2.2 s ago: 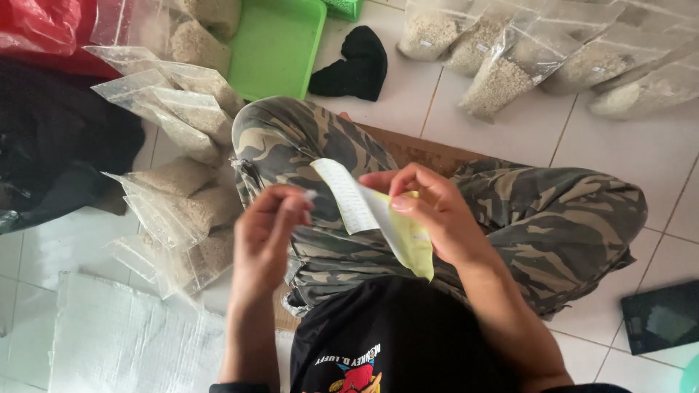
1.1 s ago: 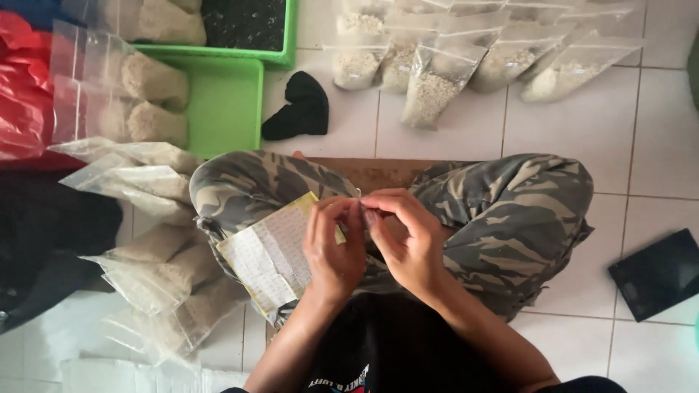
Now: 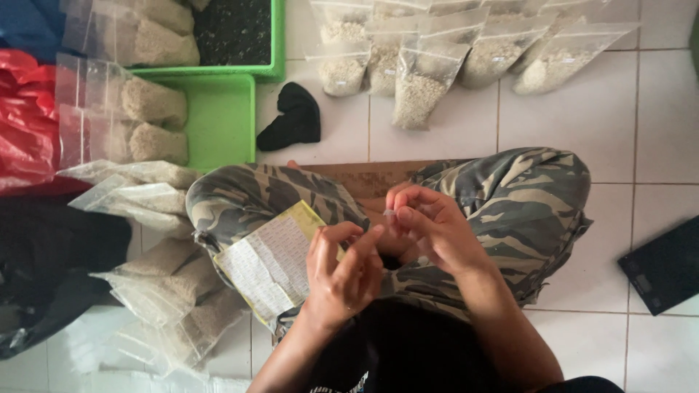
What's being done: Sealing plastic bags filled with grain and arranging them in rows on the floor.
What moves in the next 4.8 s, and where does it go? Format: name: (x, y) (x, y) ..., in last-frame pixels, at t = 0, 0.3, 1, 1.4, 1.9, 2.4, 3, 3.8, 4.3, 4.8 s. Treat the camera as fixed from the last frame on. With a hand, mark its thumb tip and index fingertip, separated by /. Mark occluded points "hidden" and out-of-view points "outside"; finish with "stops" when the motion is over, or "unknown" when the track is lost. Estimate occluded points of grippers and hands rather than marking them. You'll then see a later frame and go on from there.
small white sticker: (389, 214) (426, 153) (418, 91) (420, 89) (426, 87) (418, 88) hidden hidden hidden hidden
clear zip bag of grain: (421, 90) (421, 90) (421, 90) (421, 90) (421, 90) (421, 90) (411, 92) (413, 116) (466, 151) (487, 259)
left hand: (369, 247)/(383, 227) (372, 217)/(381, 203) (380, 212)/(383, 202) (383, 210)/(385, 196) (380, 212)/(383, 199) (381, 214)/(384, 200) (380, 217)/(382, 203) (389, 235)/(396, 220) (398, 219)/(395, 199) (451, 212)/(455, 192)
right hand: (398, 209)/(400, 214) (429, 151)/(425, 150) (417, 92)/(423, 92) (416, 93)/(424, 93) (427, 88)/(434, 92) (417, 92)/(421, 90) (424, 90)/(443, 83) (424, 107)/(423, 96) (485, 134)/(484, 131) (511, 221)/(501, 215)

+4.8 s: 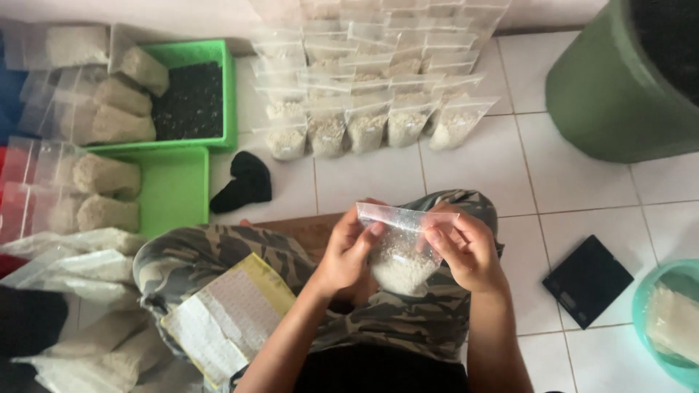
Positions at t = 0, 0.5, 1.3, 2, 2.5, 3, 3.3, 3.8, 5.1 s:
clear zip bag of grain: (402, 251) (398, 247) (393, 226) (396, 226) (397, 228) (393, 225) stops
left hand: (382, 230)/(385, 215) (384, 224)/(388, 227) (392, 202)/(389, 203) (401, 205)/(396, 206) (403, 208)/(398, 210) (392, 201)/(389, 205) (388, 200)/(386, 203) (382, 199)/(382, 204) (373, 201)/(373, 206)
right hand: (428, 232)/(421, 228) (418, 223)/(413, 224) (389, 205)/(391, 204) (393, 206)/(395, 207) (399, 209)/(399, 212) (398, 203)/(401, 204) (399, 202)/(401, 202) (399, 200)/(402, 204) (405, 199)/(406, 204)

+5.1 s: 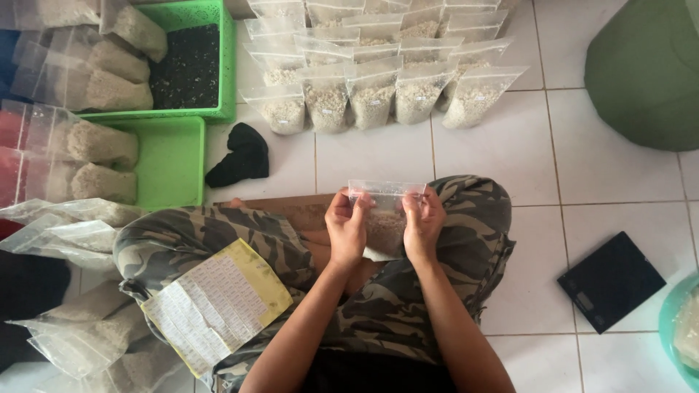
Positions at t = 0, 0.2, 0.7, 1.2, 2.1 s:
clear zip bag of grain: (384, 222) (385, 222) (384, 222) (384, 223) (401, 222)
left hand: (367, 195)/(367, 201) (364, 194)/(366, 200) (360, 194)/(364, 200) (356, 192)/(357, 194) (378, 208)/(377, 212)
right hand: (403, 195)/(404, 199) (407, 194)/(406, 199) (407, 194)/(405, 197) (413, 193)/(411, 199) (437, 221)/(455, 191)

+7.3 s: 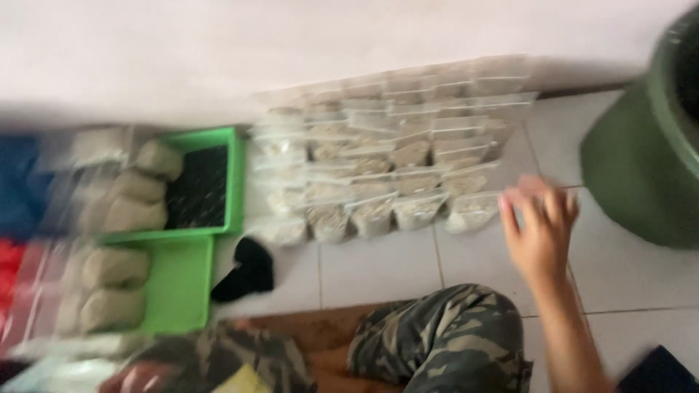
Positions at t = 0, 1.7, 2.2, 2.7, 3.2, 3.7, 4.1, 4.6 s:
clear zip bag of grain: (96, 145) (96, 145) (97, 142) outside (133, 262) (126, 229) (134, 231) (138, 232)
left hand: (146, 371)/(146, 367) (104, 164)/(103, 176) (105, 165)/(104, 163) (69, 178)/(76, 173) (147, 231)/(153, 231) (206, 223)/(199, 216) (206, 223)/(202, 219) (209, 228)/(202, 222)

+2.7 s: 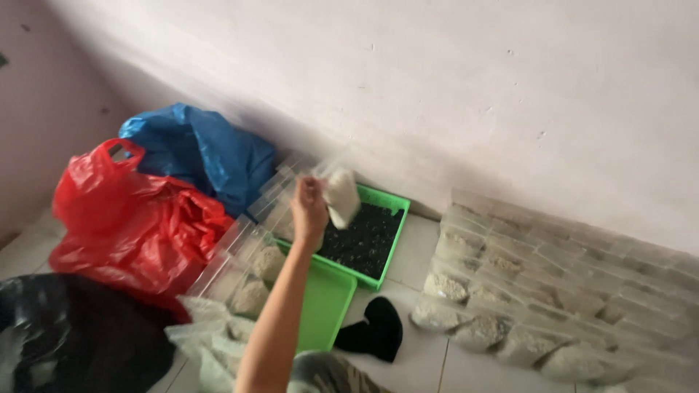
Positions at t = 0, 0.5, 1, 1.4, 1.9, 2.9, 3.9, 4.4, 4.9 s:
clear zip bag of grain: (340, 194) (381, 286) (363, 251) (361, 253) (360, 254) (364, 260) (367, 258) (373, 236) (371, 233)
left hand: (317, 184)/(320, 182) (350, 252)/(353, 254) (388, 268)/(376, 257) (382, 267)/(369, 259) (382, 272)/(368, 261) (388, 282)/(375, 267) (390, 278)/(376, 264) (381, 264)/(366, 239) (402, 266)/(377, 245)

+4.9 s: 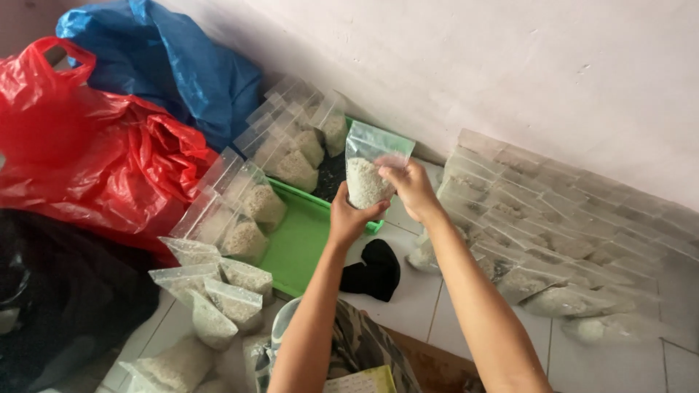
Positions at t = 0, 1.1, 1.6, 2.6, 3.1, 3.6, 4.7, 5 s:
clear zip bag of grain: (371, 171) (361, 177) (362, 180) (460, 282) outside outside outside outside
left hand: (394, 209)/(367, 187) (377, 200)/(343, 184) (377, 202)/(344, 186) (439, 310)/(439, 280) outside/(501, 376) outside outside outside
right hand: (378, 168)/(385, 157) (369, 160)/(382, 146) (356, 165)/(380, 125) (511, 267)/(513, 267) outside outside outside outside

